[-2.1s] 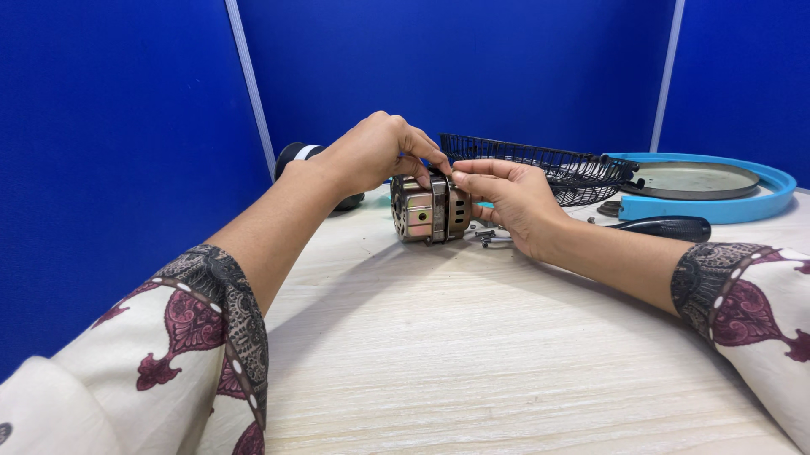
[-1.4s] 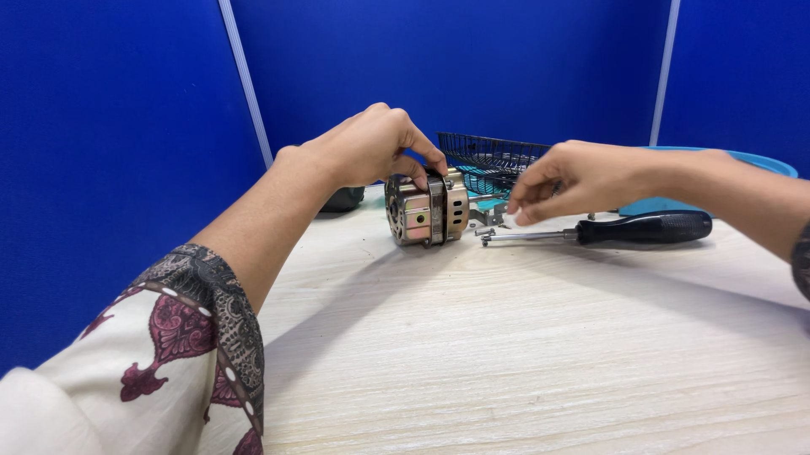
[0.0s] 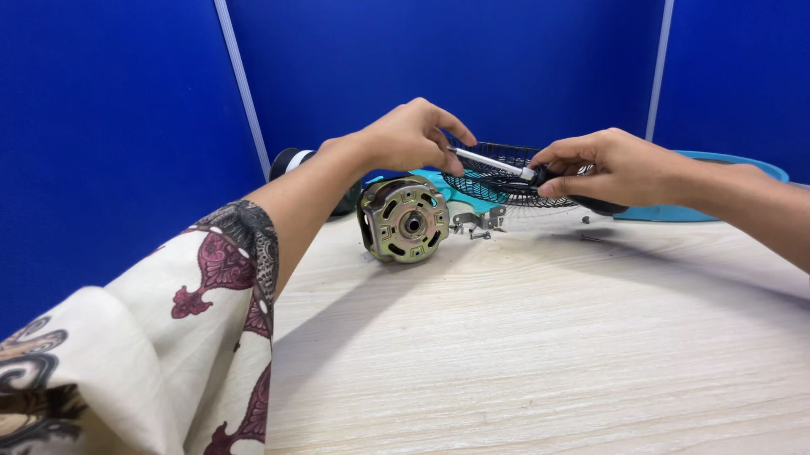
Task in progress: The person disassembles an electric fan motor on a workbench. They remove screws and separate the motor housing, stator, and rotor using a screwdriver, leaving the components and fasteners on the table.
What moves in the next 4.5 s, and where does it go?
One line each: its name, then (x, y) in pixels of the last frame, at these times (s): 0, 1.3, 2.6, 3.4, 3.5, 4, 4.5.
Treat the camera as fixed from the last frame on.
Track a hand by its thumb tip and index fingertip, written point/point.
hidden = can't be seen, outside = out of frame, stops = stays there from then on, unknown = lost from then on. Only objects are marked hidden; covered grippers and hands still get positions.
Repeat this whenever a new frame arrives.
black-handled screwdriver: (542, 177) (536, 202) (526, 181) (527, 187) (529, 190) (518, 193) (535, 204)
left hand: (465, 178)/(474, 143) (435, 211)/(408, 186) (412, 183)/(399, 205) (438, 249)/(406, 175) (410, 223)/(400, 182) (382, 196)/(388, 197) (390, 195)/(395, 196)
right hand: (539, 194)/(531, 174) (537, 214)/(533, 203) (524, 199)/(512, 173) (543, 206)/(516, 182) (542, 209)/(515, 183) (553, 209)/(544, 177) (568, 215)/(547, 198)

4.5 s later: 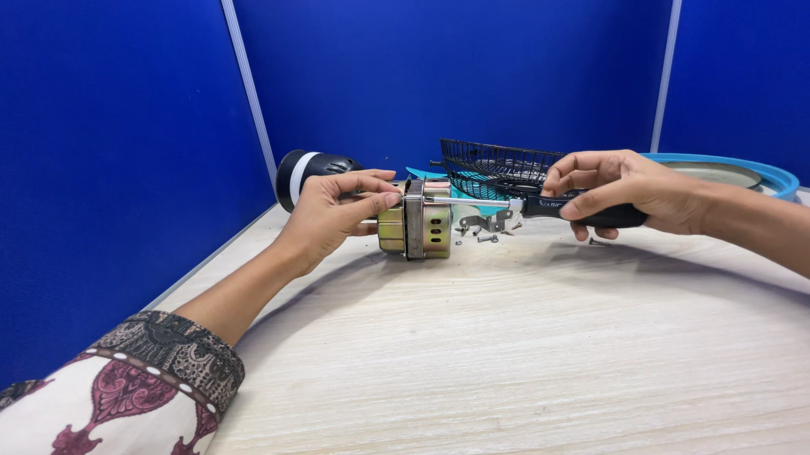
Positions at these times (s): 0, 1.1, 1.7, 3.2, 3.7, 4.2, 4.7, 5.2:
black-handled screwdriver: (537, 206) (534, 198) (537, 192) (535, 176) (535, 175) (530, 177) (528, 174) (529, 170)
right hand: (570, 216)/(549, 199) (590, 198)/(572, 189) (610, 179)/(588, 171) (619, 152)/(593, 149) (602, 151)/(590, 145) (596, 158)/(580, 142) (590, 155)/(568, 159) (599, 139)/(577, 163)

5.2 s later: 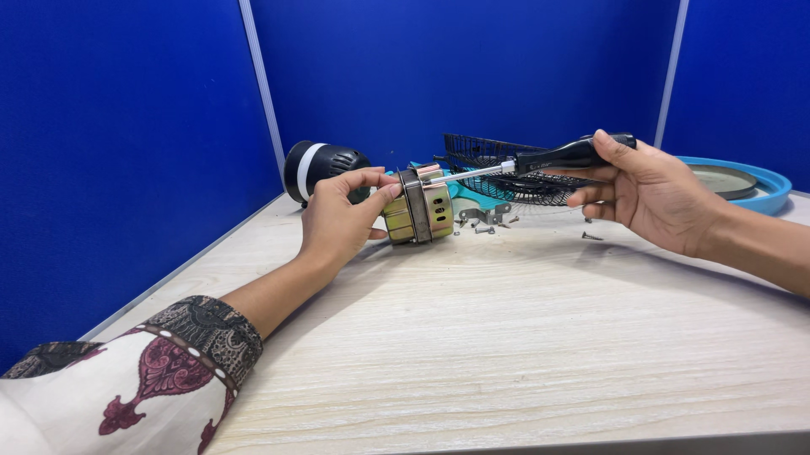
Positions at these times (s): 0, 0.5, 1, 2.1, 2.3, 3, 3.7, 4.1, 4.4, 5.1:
black-handled screwdriver: (532, 162) (532, 164) (532, 162) (531, 175) (531, 170) (528, 176) (531, 174) (531, 177) (539, 180) (537, 180)
right hand: (602, 133)/(580, 156) (601, 150)/(577, 138) (606, 140)/(577, 139) (615, 148)/(589, 160) (613, 148)/(588, 170) (594, 141)/(571, 166) (595, 166)/(592, 153) (603, 165)/(592, 154) (619, 150)/(587, 159) (601, 145)/(583, 165)

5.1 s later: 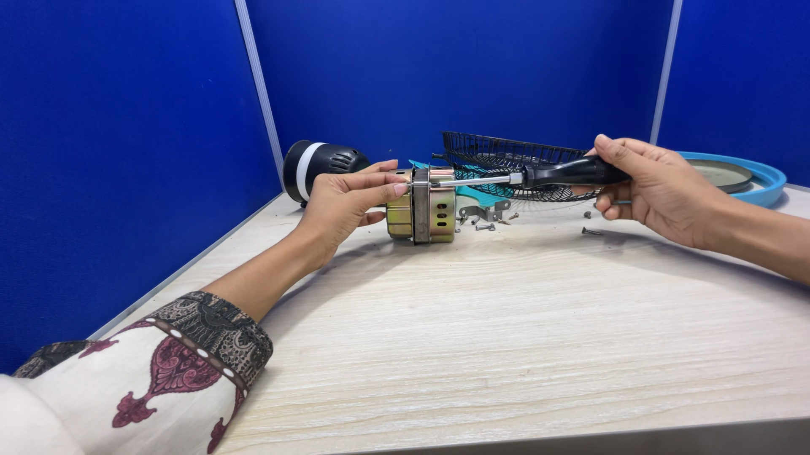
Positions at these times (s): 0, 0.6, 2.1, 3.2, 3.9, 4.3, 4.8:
black-handled screwdriver: (534, 177) (533, 170) (528, 137) (529, 137) (525, 134) (528, 142) (528, 132)
right hand: (598, 141)/(579, 161) (603, 153)/(595, 151) (592, 91)/(590, 108) (587, 101)/(609, 86) (579, 107)/(615, 87) (575, 104)/(624, 97) (575, 100)/(617, 79)

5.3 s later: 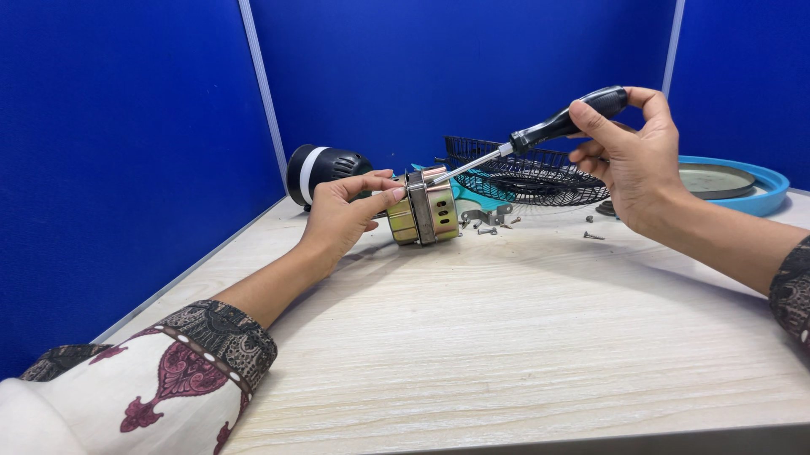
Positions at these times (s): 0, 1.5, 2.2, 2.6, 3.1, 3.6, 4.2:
black-handled screwdriver: (528, 139) (527, 151) (534, 154) (532, 150) (532, 156) (531, 145) (533, 144)
left hand: (400, 192)/(400, 192) (404, 193)/(404, 192) (404, 202)/(403, 191) (405, 214)/(406, 190) stops
right hand: (578, 107)/(605, 94) (589, 111)/(593, 108) (602, 101)/(602, 122) (591, 109)/(591, 97) (590, 103)/(597, 123) (606, 101)/(593, 97) (619, 102)/(599, 103)

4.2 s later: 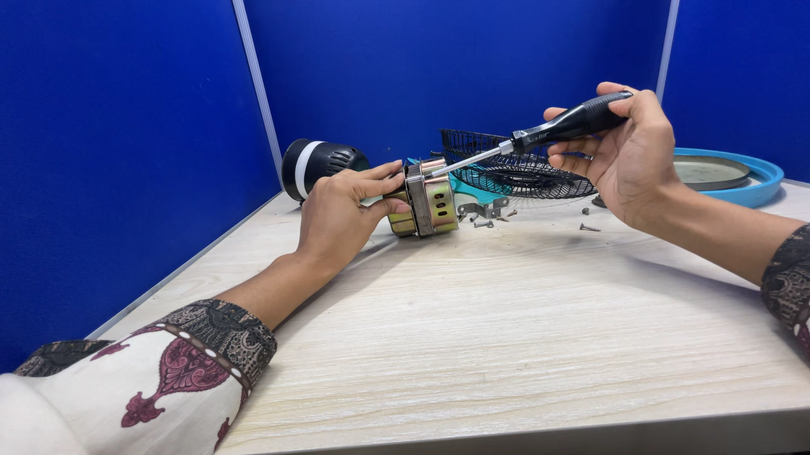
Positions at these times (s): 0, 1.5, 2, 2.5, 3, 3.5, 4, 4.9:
black-handled screwdriver: (529, 138) (527, 131) (531, 137) (528, 140) (527, 135) (526, 134) (529, 140) (526, 155)
right hand: (615, 94)/(595, 95) (589, 107)/(601, 70) (579, 96)/(596, 102) (601, 90)/(591, 111) (595, 81)/(600, 105) (598, 84)/(603, 95) (610, 111)/(596, 91) (588, 135)/(587, 147)

